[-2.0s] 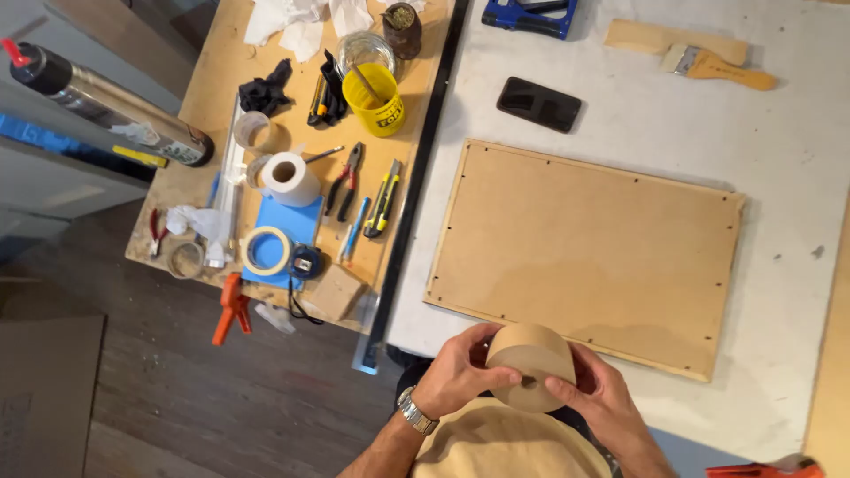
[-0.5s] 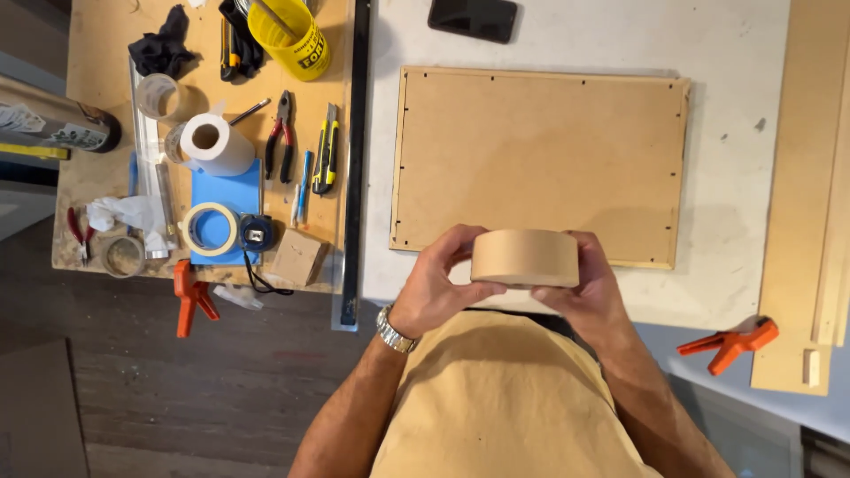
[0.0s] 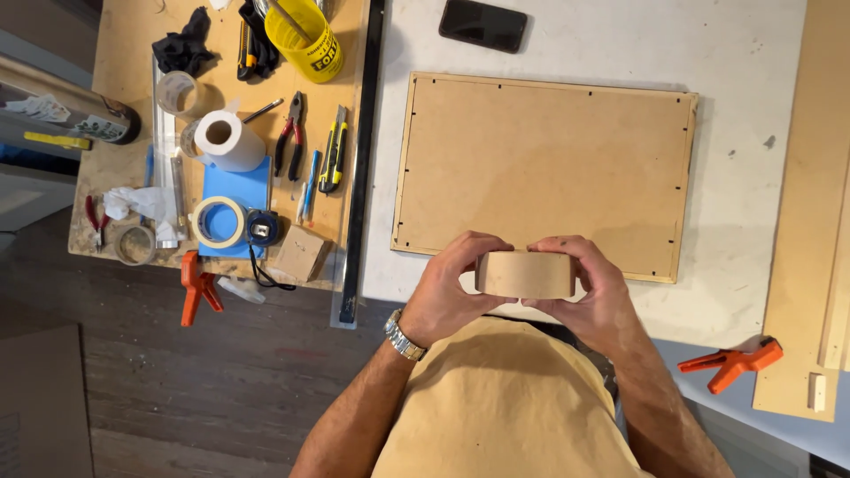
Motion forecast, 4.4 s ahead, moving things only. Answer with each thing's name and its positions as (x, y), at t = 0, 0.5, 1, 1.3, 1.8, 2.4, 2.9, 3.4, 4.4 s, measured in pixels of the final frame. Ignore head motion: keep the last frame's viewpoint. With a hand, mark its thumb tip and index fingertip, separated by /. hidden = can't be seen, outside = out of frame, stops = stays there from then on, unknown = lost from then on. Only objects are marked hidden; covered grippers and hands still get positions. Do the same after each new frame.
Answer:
roll of brown paper tape: (525, 275) (522, 274) (543, 268) (535, 305) (508, 255) (509, 257) (506, 274) (497, 278) (484, 288)
left hand: (513, 299)/(509, 244) (507, 300)/(508, 243) (519, 292)/(499, 244) (513, 334)/(541, 249) (530, 323)/(489, 202) (533, 324)/(486, 205) (514, 334)/(495, 222) (508, 321)/(483, 238) (490, 280)/(466, 252)
right hand: (521, 302)/(543, 247) (518, 303)/(537, 249) (536, 295)/(547, 248) (539, 327)/(522, 283) (527, 299)/(540, 278) (528, 298)/(542, 296) (526, 299)/(531, 295) (515, 309)/(522, 310) (513, 307)/(518, 307)

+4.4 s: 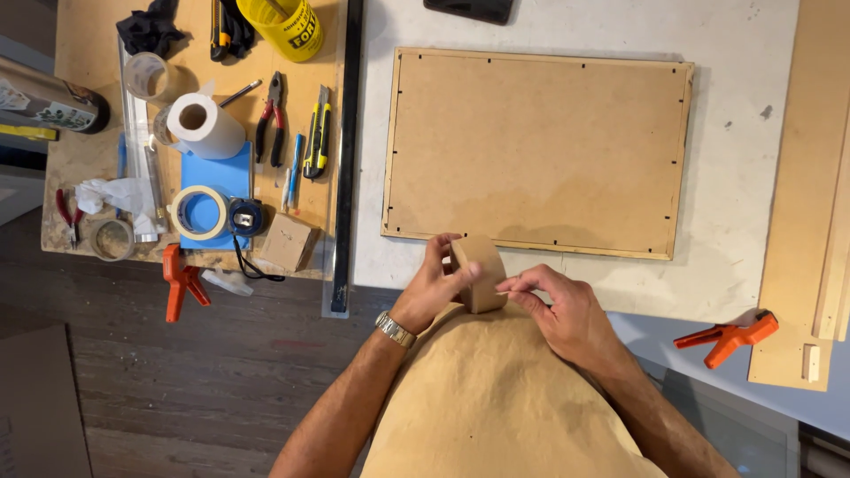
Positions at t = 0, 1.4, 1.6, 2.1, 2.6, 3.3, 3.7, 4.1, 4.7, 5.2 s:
roll of brown paper tape: (478, 274) (492, 240) (499, 243) (511, 275) (522, 272) (515, 268) (516, 260) (509, 264) (499, 252) (502, 255)
small scrap of brown tape: (503, 292) (571, 203) stops
left hand: (484, 264)/(459, 237) (516, 289)/(475, 200) (519, 290)/(482, 198) (521, 318)/(506, 226) (528, 307)/(511, 227) (505, 281)/(500, 243) (510, 290)/(495, 231) (501, 293)/(495, 240) (488, 276)/(487, 226) (486, 284)/(490, 230)
right hand: (509, 292)/(513, 292) (518, 265)/(521, 243) (517, 270)/(518, 256) (521, 293)/(524, 282) (520, 295)/(547, 233) (538, 272)/(530, 243) (516, 285)/(534, 239) (515, 282)/(521, 237) (525, 265)/(538, 264) (536, 263)/(548, 264)

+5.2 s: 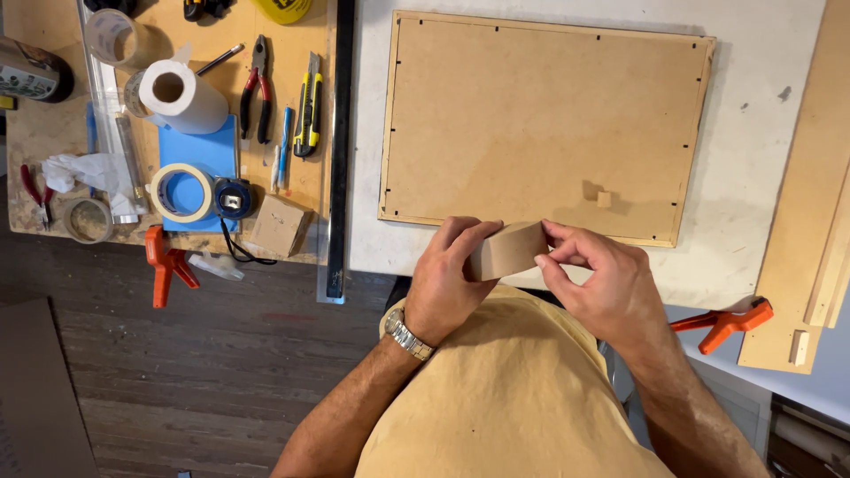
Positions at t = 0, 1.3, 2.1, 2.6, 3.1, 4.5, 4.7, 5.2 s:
left hand: (489, 278)/(495, 223) (493, 280)/(504, 224) (499, 282)/(508, 223) (501, 280)/(510, 223) (496, 280)/(503, 224) (495, 283)/(502, 223) (496, 278)/(505, 221) (500, 273)/(513, 224)
right hand: (543, 260)/(556, 261) (551, 263)/(556, 257) (562, 250)/(565, 249) (559, 264)/(563, 257) (549, 263)/(555, 260) (548, 261)/(545, 256) (553, 262)/(549, 256) (559, 253)/(560, 250)

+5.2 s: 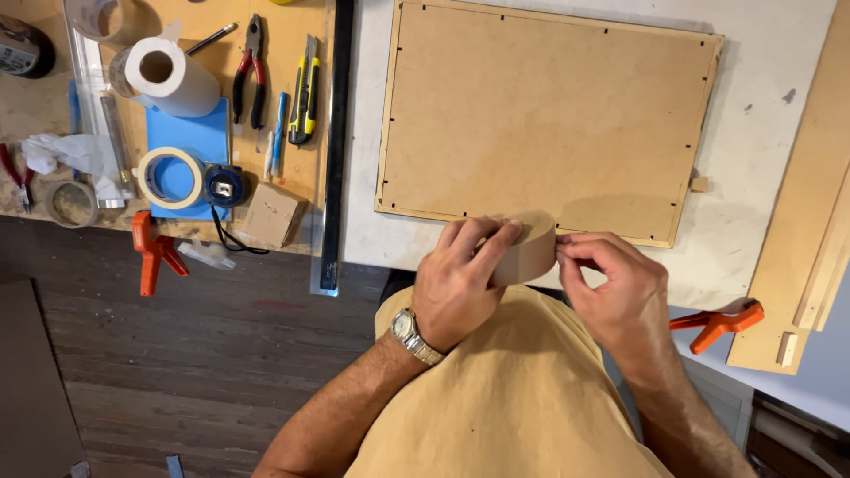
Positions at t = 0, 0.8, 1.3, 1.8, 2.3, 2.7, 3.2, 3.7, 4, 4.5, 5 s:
roll of brown paper tape: (523, 248) (522, 244) (487, 275) (370, 298) (317, 309) (396, 313) (493, 279) (482, 265) (476, 256) (473, 223) (466, 226)
yellow and black utility knife: (304, 94) (304, 94) (304, 94) (304, 94) (311, 100) (403, 245) (504, 220) (670, 185) (642, 210) (539, 248) (515, 254)
left hand: (499, 272)/(515, 224) (497, 265)/(512, 219) (484, 299)/(480, 245) (371, 320)/(354, 280) (255, 306)/(314, 269) (425, 262)/(436, 273) (477, 352)/(482, 248) (476, 301)/(455, 265) (471, 286)/(459, 247) (483, 246)/(468, 206) (479, 247)/(464, 209)
right hand: (560, 255)/(561, 252) (564, 254)/(560, 265) (498, 298)/(499, 242) (312, 152)/(315, 122) (300, 109)/(294, 98) (417, 329)/(390, 268) (500, 309)/(502, 256) (645, 228)/(693, 140) (607, 245)/(585, 204) (536, 271)/(538, 252) (519, 279)/(521, 255)

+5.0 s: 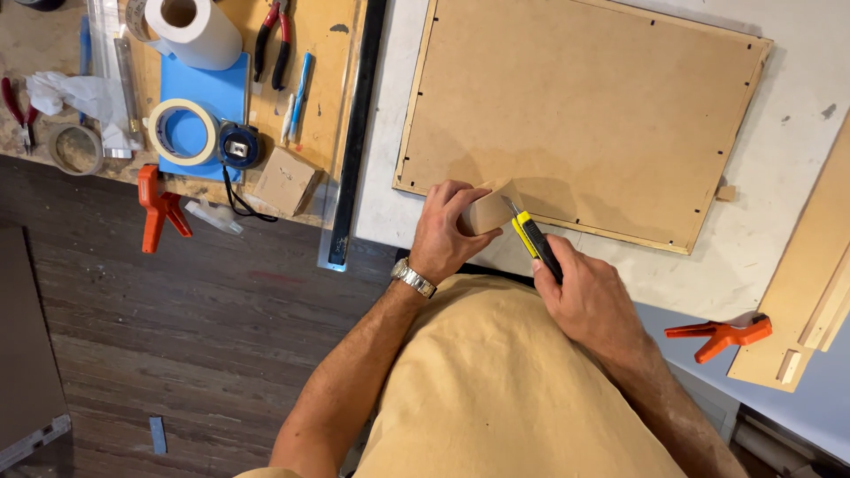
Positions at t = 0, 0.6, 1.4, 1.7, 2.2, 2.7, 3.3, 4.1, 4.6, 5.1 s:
yellow and black utility knife: (535, 243) (530, 240) (514, 245) (510, 247) (510, 247) (512, 248) (515, 251) (519, 255) (521, 260) (525, 264)
left hand: (498, 233)/(487, 192) (498, 234)/(487, 191) (482, 241)/(476, 198) stops
right hand: (539, 268)/(542, 244) (535, 264)/(535, 244) (520, 272)/(523, 256) (517, 275)/(524, 259) (518, 277)/(523, 259) (520, 278)/(525, 263) (521, 279)/(527, 265) (524, 284)/(532, 271) (528, 288)/(534, 275) (528, 292)/(537, 278)

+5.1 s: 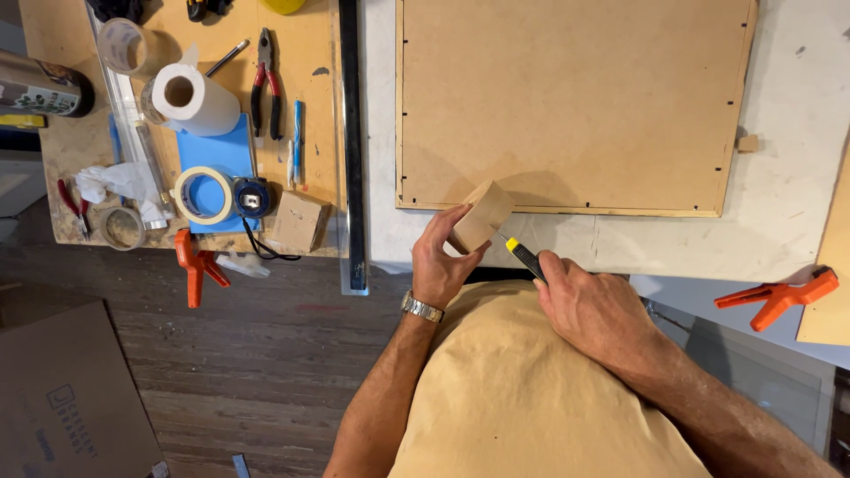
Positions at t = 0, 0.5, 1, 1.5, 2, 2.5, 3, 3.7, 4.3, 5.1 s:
roll of brown paper tape: (479, 216) (481, 217) (480, 220) (492, 225) (494, 227) (505, 229) (513, 233) (602, 201) (518, 220) (488, 253)
yellow and black utility knife: (530, 260) (538, 269) (595, 270) (560, 250) (553, 250) (567, 251) (783, 208) (803, 217) stops
left hand: (488, 245)/(470, 205) (489, 245)/(471, 206) (489, 247)/(469, 209) (497, 254)/(484, 214) (496, 256)/(487, 213) (502, 260)/(496, 212) (519, 261)/(503, 214) (484, 239)/(462, 188) (493, 253)/(472, 192) (474, 262)/(479, 208)
right hand: (543, 287)/(550, 271) (551, 295)/(559, 282) (602, 291)/(606, 277) (566, 250)/(563, 246) (559, 252)/(557, 247) (567, 257)/(558, 241) (739, 215)/(801, 185) (609, 227)/(623, 188) (562, 277)/(566, 231) (734, 163)/(745, 192)

